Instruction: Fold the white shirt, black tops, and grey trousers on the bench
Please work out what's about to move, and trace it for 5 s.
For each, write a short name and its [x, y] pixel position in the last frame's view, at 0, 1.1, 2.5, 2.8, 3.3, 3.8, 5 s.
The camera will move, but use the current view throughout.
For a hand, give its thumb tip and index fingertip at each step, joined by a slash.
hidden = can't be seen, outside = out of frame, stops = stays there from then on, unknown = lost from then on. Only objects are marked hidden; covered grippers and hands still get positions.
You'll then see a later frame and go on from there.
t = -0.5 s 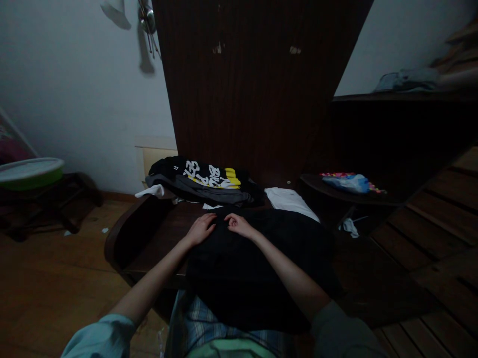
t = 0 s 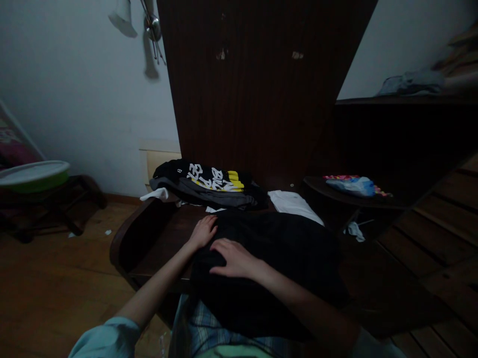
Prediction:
black Nike top: [260, 273] [254, 267] [246, 270] stops
right hand: [213, 267]/[211, 251] [321, 238]/[325, 239] [263, 250]/[264, 244] [261, 244]/[261, 243] [262, 246]/[260, 248] [270, 232]/[268, 223] [244, 235]/[242, 223]

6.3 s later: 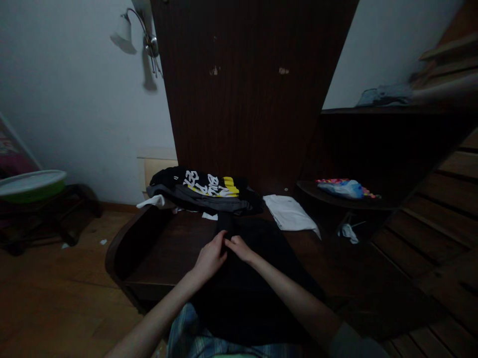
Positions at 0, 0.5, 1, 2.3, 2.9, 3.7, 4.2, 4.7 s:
black Nike top: [248, 281] [247, 281] [247, 281] [250, 283] [249, 287] [252, 292] stops
left hand: [223, 252]/[226, 234] [191, 307]/[198, 296] [231, 283]/[234, 282] [239, 251]/[237, 241] [243, 258]/[238, 243] [256, 262]/[263, 252] stops
right hand: [221, 240]/[230, 250] [224, 234]/[226, 240] [228, 233]/[230, 231] [239, 228]/[233, 224] [213, 234]/[212, 226] [281, 246]/[287, 246] [271, 237]/[267, 231] [290, 258]/[298, 261]

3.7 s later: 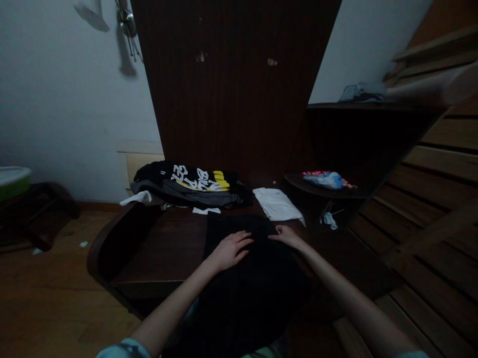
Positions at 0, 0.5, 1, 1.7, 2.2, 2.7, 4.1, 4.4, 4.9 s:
black Nike top: [243, 281] [243, 282] [244, 284] [238, 284] [240, 281] [233, 276] stops
left hand: [247, 253]/[254, 243] [250, 252]/[256, 241] [250, 252]/[255, 241] [242, 245]/[250, 243] [245, 234]/[246, 232] unknown
right hand: [270, 237]/[276, 236] [261, 229]/[257, 224] [278, 247]/[286, 249] [258, 263]/[255, 258] [272, 239]/[273, 240] [247, 256]/[245, 244] [244, 253]/[239, 243] [237, 261]/[231, 247] [236, 222]/[230, 217]

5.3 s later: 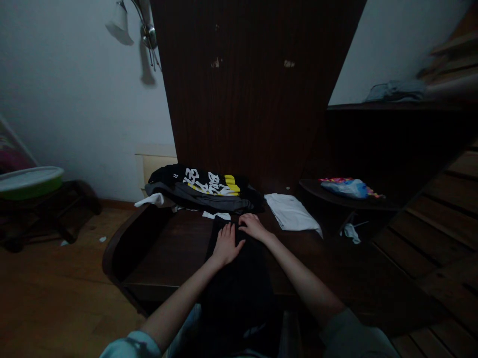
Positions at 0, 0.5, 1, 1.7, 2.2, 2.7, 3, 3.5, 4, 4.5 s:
right hand: [239, 229]/[237, 226] [236, 223]/[234, 222] [235, 221]/[232, 221] [253, 221]/[252, 221] [254, 214]/[251, 213] [241, 228]/[236, 222] [241, 229]/[235, 225] [241, 229]/[235, 227] [234, 232]/[235, 229] [232, 239]/[231, 227]

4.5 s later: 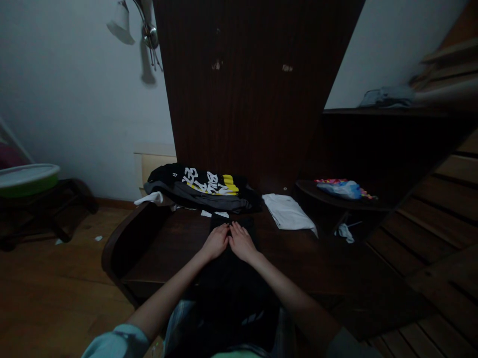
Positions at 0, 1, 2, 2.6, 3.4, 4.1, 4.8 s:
black Nike top: [234, 278] [237, 272] [241, 247] [243, 248] [240, 248] stops
left hand: [226, 237]/[231, 228] [220, 231]/[221, 230] [227, 232]/[220, 237] [236, 251]/[234, 258] [237, 282]/[238, 282] [213, 246]/[216, 247] [214, 275]/[214, 268]
right hand: [230, 237]/[229, 226] [248, 230]/[252, 233] [256, 229]/[259, 226] [271, 263]/[277, 258] [260, 274]/[251, 266] [255, 259]/[251, 244] [255, 259]/[252, 245]

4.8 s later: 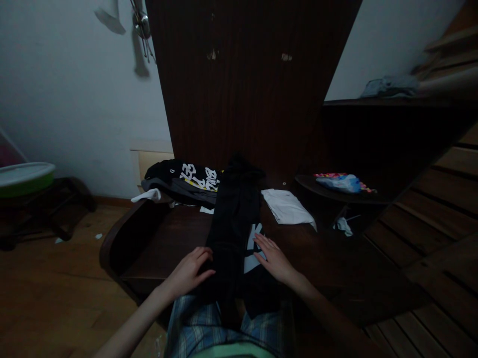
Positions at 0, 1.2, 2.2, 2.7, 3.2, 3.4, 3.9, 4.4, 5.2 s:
left hand: [213, 270]/[214, 263] [215, 266]/[222, 248] [216, 246]/[216, 229] [218, 252]/[215, 234] [215, 250]/[220, 238] [215, 250]/[219, 239] [243, 231]/[243, 219] [240, 216]/[241, 215] [236, 210]/[236, 210]
right hand: [254, 253]/[251, 240] [228, 244]/[223, 241] [228, 224]/[227, 227] [236, 213]/[234, 215] [237, 214]/[237, 208] [250, 222]/[250, 222] [248, 231]/[253, 238] [237, 234]/[237, 235] [253, 260]/[246, 252]

